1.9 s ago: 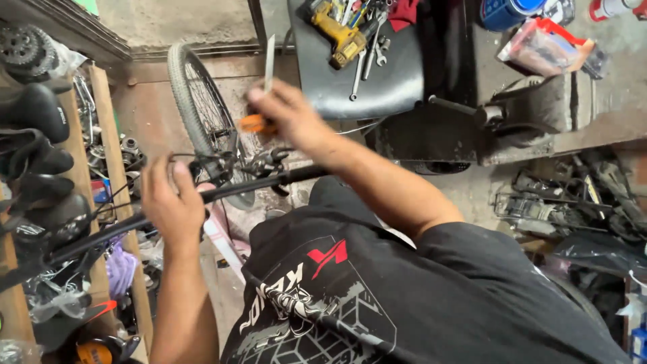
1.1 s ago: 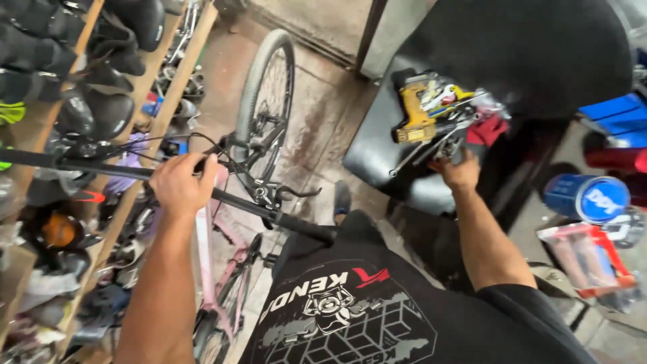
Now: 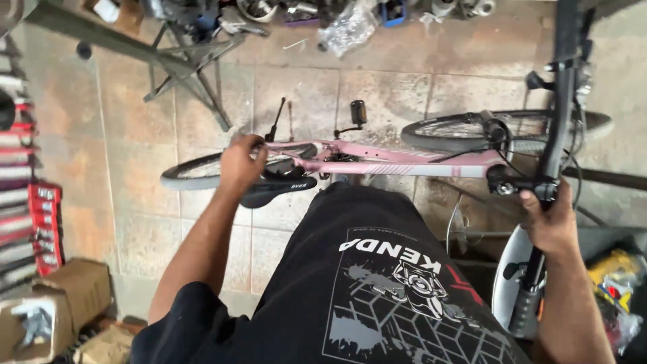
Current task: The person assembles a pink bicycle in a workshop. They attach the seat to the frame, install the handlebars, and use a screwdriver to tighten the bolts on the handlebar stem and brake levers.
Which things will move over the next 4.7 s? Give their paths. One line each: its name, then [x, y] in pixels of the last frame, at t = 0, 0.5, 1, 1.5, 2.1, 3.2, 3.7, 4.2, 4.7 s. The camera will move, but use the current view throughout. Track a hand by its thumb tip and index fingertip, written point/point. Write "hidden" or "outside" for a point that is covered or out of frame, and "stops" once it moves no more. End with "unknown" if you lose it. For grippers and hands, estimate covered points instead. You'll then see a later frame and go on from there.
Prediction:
pink bicycle: [389, 165] [355, 173] [286, 179] [227, 179] [136, 134] [129, 98] [125, 96] [108, 101] [100, 138]
left hand: [264, 149]/[263, 143] [203, 173]/[211, 180] [166, 181]/[178, 195] [114, 186]/[124, 201] [135, 132]/[131, 115] [197, 102]/[191, 87] [218, 133]/[208, 121] [192, 131]/[184, 122] [154, 137]/[149, 126]
right hand: [526, 194]/[549, 180] [487, 207]/[513, 202] [409, 219]/[415, 228] [322, 207]/[341, 207] [199, 93]/[220, 95] outside unknown

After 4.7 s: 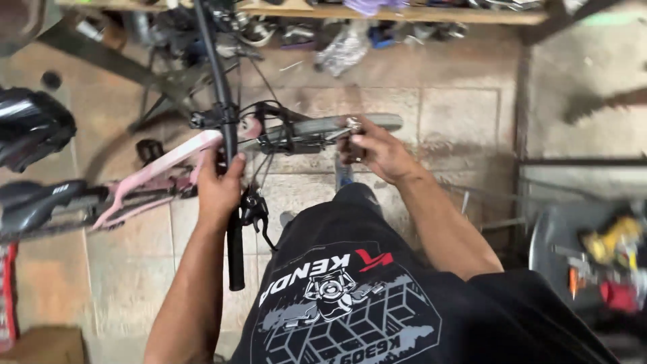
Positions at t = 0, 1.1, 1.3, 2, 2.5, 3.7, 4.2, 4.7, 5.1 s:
pink bicycle: [177, 160] [133, 199] [121, 203] [133, 180] [162, 159] [132, 186] [114, 186] [127, 181] [122, 180]
folding hex key multi-tool: [354, 138] [301, 183] [285, 190] [264, 162] [285, 153] [287, 163] [269, 168] [262, 167] [261, 166]
left hand: [237, 154]/[225, 144] [259, 196]/[257, 188] [245, 188]/[249, 177] [258, 170]/[250, 146] [246, 135]/[236, 120] [248, 144]/[251, 137] [250, 155]/[247, 146] [248, 152]/[240, 143] [244, 156]/[237, 148]
right hand: [349, 139]/[341, 122] [292, 200]/[294, 167] [287, 196]/[276, 170] [275, 178]/[257, 145] [273, 165]/[275, 152] [277, 140]/[276, 132] [262, 156]/[261, 151] [251, 153]/[252, 148] [252, 151]/[253, 145]

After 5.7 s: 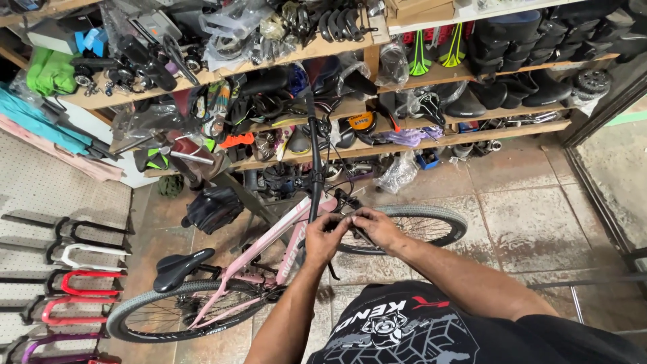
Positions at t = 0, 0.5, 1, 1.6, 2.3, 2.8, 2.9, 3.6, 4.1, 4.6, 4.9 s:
pink bicycle: [273, 238] [280, 231] [293, 220] [289, 241] [284, 248] [282, 250] [280, 251] [275, 253] stops
folding hex key multi-tool: [359, 229] [388, 225] [429, 240] [367, 212] [357, 211] [352, 212] [350, 214] [343, 214] [347, 212] [346, 221] [344, 218]
left hand: [351, 218]/[346, 216] [331, 204]/[324, 196] [339, 212]/[323, 202] [353, 255]/[336, 245] [357, 264]/[343, 252] [356, 265]/[342, 252] [356, 265]/[342, 251] [352, 264]/[339, 252] stops
right hand: [351, 218]/[351, 217] [369, 214]/[372, 210] [419, 229]/[415, 221] [366, 225]/[361, 214] [354, 216]/[356, 215] [351, 218]/[358, 208] [351, 218]/[357, 207] [339, 222]/[354, 212] [343, 222]/[356, 211] [342, 226]/[356, 216] [344, 225]/[355, 219]

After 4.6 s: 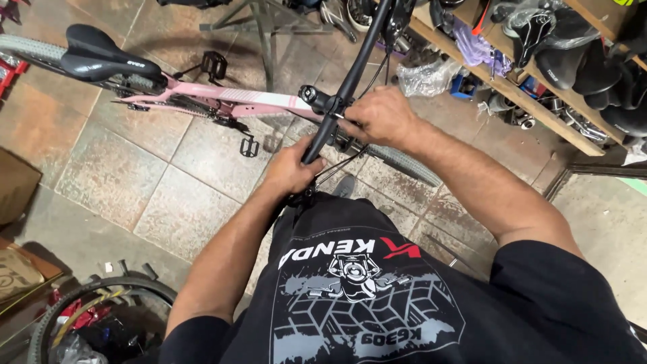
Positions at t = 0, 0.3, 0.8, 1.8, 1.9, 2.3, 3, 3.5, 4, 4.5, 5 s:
pink bicycle: [248, 99] [247, 99] [249, 97] [261, 100] [259, 103] [254, 102] [253, 97] [251, 94] [244, 93] [238, 95] [243, 91]
folding hex key multi-tool: [351, 120] [351, 115] [340, 116] [344, 121] [344, 123] [347, 123] [347, 125] [340, 119] [333, 128] [344, 124] [342, 117]
left hand: [329, 165]/[322, 138] [324, 165]/[319, 139] [321, 164]/[315, 140] [317, 164]/[311, 145] [315, 163]/[309, 144] [313, 161]/[308, 141] [318, 167]/[312, 150] [314, 164]/[310, 145] [309, 166]/[306, 150] [311, 168]/[304, 156] [310, 167]/[306, 146]
right hand: [342, 124]/[365, 123] [346, 123]/[362, 125] [331, 124]/[353, 126] [320, 125]/[330, 133] [321, 123]/[332, 135] [323, 120]/[330, 132] [339, 132]/[351, 135] [335, 131]/[350, 132] [321, 134]/[338, 138] [337, 132]/[349, 135] [338, 121]/[357, 121]

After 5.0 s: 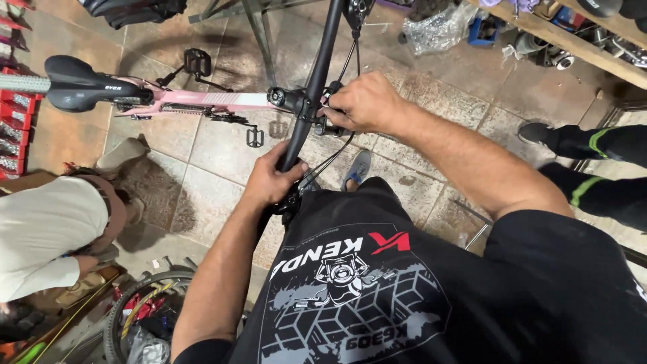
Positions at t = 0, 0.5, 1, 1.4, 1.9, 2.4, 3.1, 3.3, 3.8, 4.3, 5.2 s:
pink bicycle: [222, 100] [223, 96] [222, 92] [212, 95] [207, 98] [202, 99] [202, 97] [205, 97] [211, 96] [210, 98] [229, 61]
folding hex key multi-tool: [331, 109] [330, 103] [328, 91] [323, 92] [311, 99] [307, 102] [313, 101] [316, 101] [329, 108] [351, 93] [423, 215]
left hand: [305, 166]/[299, 145] [304, 164]/[299, 142] [301, 159]/[298, 137] [300, 161]/[295, 139] [291, 165]/[286, 141] [284, 166]/[279, 144] [285, 164]/[280, 142] [287, 162]/[281, 140] [297, 156]/[290, 131] [312, 142]/[298, 115] [339, 26]/[325, 3]
right hand: [327, 115]/[348, 111] [330, 112]/[349, 110] [330, 100]/[344, 102] [325, 105]/[331, 106] [312, 107]/[325, 109] [302, 117]/[321, 114] [305, 118]/[321, 123] [306, 112]/[322, 120] [316, 98]/[331, 108] [335, 99]/[350, 104] [420, 197]/[420, 194]

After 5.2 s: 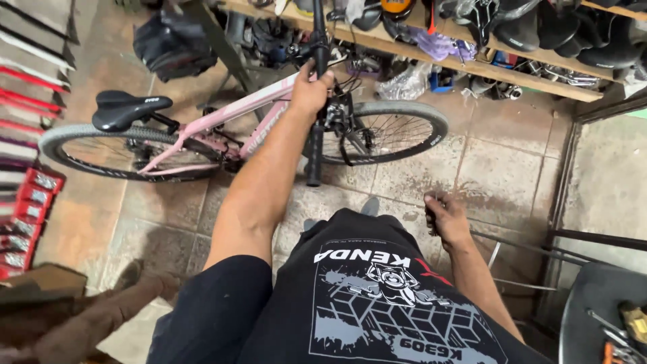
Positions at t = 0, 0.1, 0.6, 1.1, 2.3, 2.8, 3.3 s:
pink bicycle: [243, 116] [246, 108] [254, 106] [261, 86] [270, 71] [237, 58] [237, 58]
folding hex key multi-tool: [433, 212] [435, 204] [453, 170] [420, 119] [434, 67] [455, 64] [434, 99]
left hand: [330, 71]/[316, 60] [328, 64]/[313, 53] [333, 79]/[320, 61] [358, 91]/[355, 83] [385, 61]/[388, 45] [392, 149]/[412, 144] [236, 71]/[234, 115]
right hand: [426, 196]/[425, 195] [428, 192]/[427, 191] [447, 161]/[447, 154] [417, 111]/[422, 94] [442, 55]/[444, 36] [476, 35]/[477, 28] [457, 75]/[460, 72]

